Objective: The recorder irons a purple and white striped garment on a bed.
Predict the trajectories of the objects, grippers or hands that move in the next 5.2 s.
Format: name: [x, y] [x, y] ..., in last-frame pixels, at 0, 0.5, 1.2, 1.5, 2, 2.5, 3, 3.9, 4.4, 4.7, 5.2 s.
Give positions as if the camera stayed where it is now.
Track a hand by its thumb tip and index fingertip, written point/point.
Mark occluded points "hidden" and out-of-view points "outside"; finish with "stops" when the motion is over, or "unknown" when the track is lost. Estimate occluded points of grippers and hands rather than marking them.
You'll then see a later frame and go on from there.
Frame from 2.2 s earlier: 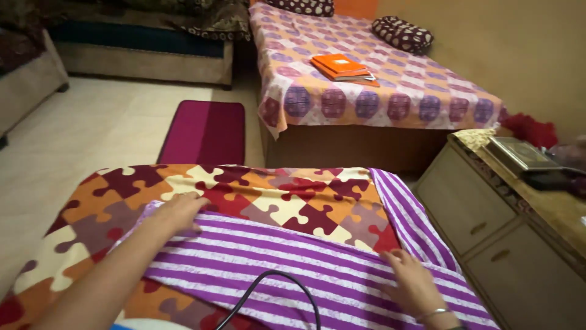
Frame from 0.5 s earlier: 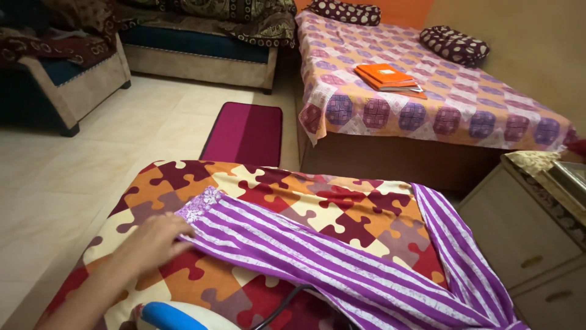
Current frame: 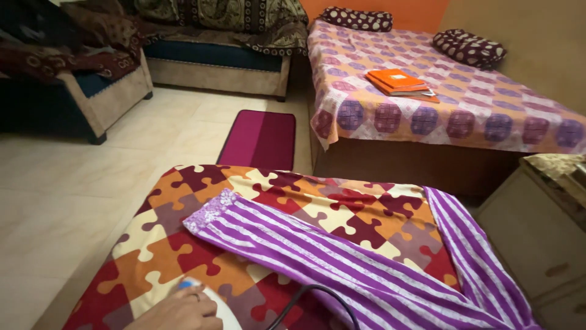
white and blue electric iron: [203, 304] [285, 270] [357, 296] [364, 317] [396, 257] [359, 325] [349, 243] [319, 225] [319, 287] [324, 239] [311, 263]
left hand: outside [292, 275]/[296, 276] [389, 284]/[365, 275] outside/[377, 321] [431, 266]/[415, 250] outside/[370, 319] [381, 243]/[359, 228] [351, 224]/[332, 209] [346, 300]/[323, 276] [353, 241]/[329, 232] [339, 247]/[318, 245]

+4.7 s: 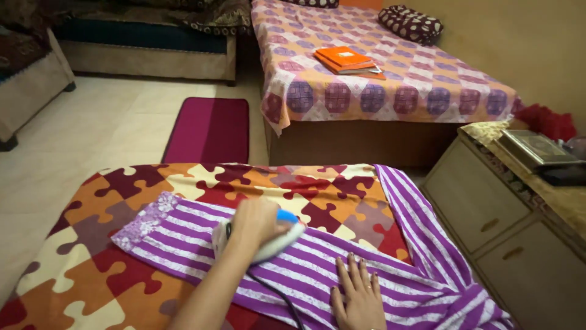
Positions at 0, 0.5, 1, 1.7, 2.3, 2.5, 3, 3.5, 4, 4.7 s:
white and blue electric iron: [258, 236] [243, 264] [228, 227] [194, 283] [157, 229] [132, 253] [160, 227] [138, 233] [165, 264] [218, 263]
left hand: [291, 232]/[266, 226] [275, 242]/[253, 242] [258, 211]/[235, 212] [233, 261]/[203, 261] [175, 199]/[155, 209] [160, 217]/[137, 229] [186, 198]/[164, 206] [153, 199]/[134, 208] [199, 241]/[167, 248] [243, 255]/[221, 252]

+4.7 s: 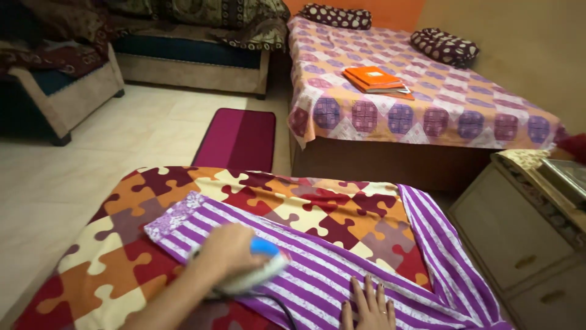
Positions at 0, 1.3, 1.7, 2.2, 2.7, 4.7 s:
white and blue electric iron: [240, 266] [338, 307] [333, 298] [404, 326] [404, 324] [437, 328]
purple and white striped garment: [326, 277] [326, 277] [326, 277] [326, 277] [332, 287] [316, 293]
left hand: [264, 261]/[243, 256] [350, 243]/[339, 257] [296, 250]/[290, 225] [310, 251]/[303, 230] [441, 315]/[423, 292] outside/[470, 327]
right hand: [345, 303]/[355, 277] [413, 285]/[406, 276] [348, 257]/[364, 247] [425, 274]/[439, 284] outside outside

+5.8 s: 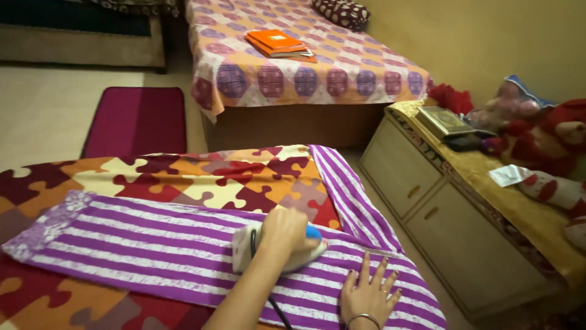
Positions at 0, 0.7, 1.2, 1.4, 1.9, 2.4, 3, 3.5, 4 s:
white and blue electric iron: [278, 248] [248, 229] [218, 297] [211, 299] [184, 213] [160, 301] [136, 203] [128, 302] [80, 216]
left hand: [321, 242]/[295, 236] [293, 217]/[271, 214] [272, 285]/[238, 286] [257, 299]/[234, 287] [219, 184]/[197, 188] [202, 296]/[174, 289] [173, 174]/[146, 175] [179, 273]/[148, 276] [121, 181]/[95, 194]
right hand: [352, 272]/[369, 251] [324, 262]/[326, 242] [316, 267]/[322, 242] [307, 270]/[319, 246] [308, 269]/[320, 241] [301, 265]/[314, 242] [282, 272]/[288, 243] [278, 274]/[286, 247] [284, 270]/[292, 248]

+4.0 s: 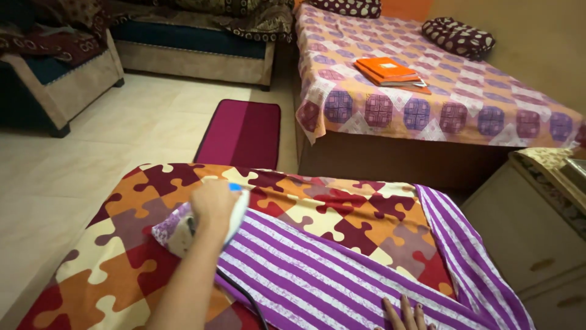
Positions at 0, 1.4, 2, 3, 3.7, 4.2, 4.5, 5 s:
white and blue electric iron: [211, 222] [209, 221] [272, 305] [209, 244] [315, 245] [199, 239] [237, 257] [394, 317]
left hand: [245, 196]/[224, 204] [236, 192]/[215, 202] [324, 290]/[293, 297] [246, 218]/[216, 228] [349, 231]/[331, 231] [233, 207]/[207, 216] [274, 226]/[248, 236] [441, 269]/[410, 279]
right hand: [375, 322]/[387, 300] [372, 315]/[383, 290] [372, 314]/[382, 286] [384, 316]/[386, 288] [383, 317]/[391, 286] [381, 316]/[390, 290] [382, 317]/[391, 286] [465, 321]/[461, 302]

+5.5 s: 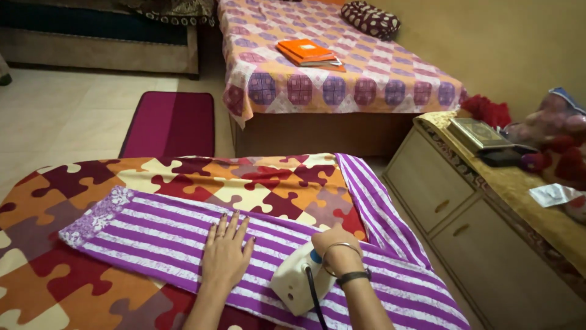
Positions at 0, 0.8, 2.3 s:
white and blue electric iron: [307, 273] [438, 320] [368, 294]
right hand: [322, 239]/[341, 227] [449, 296]/[449, 285] [376, 263]/[379, 262]

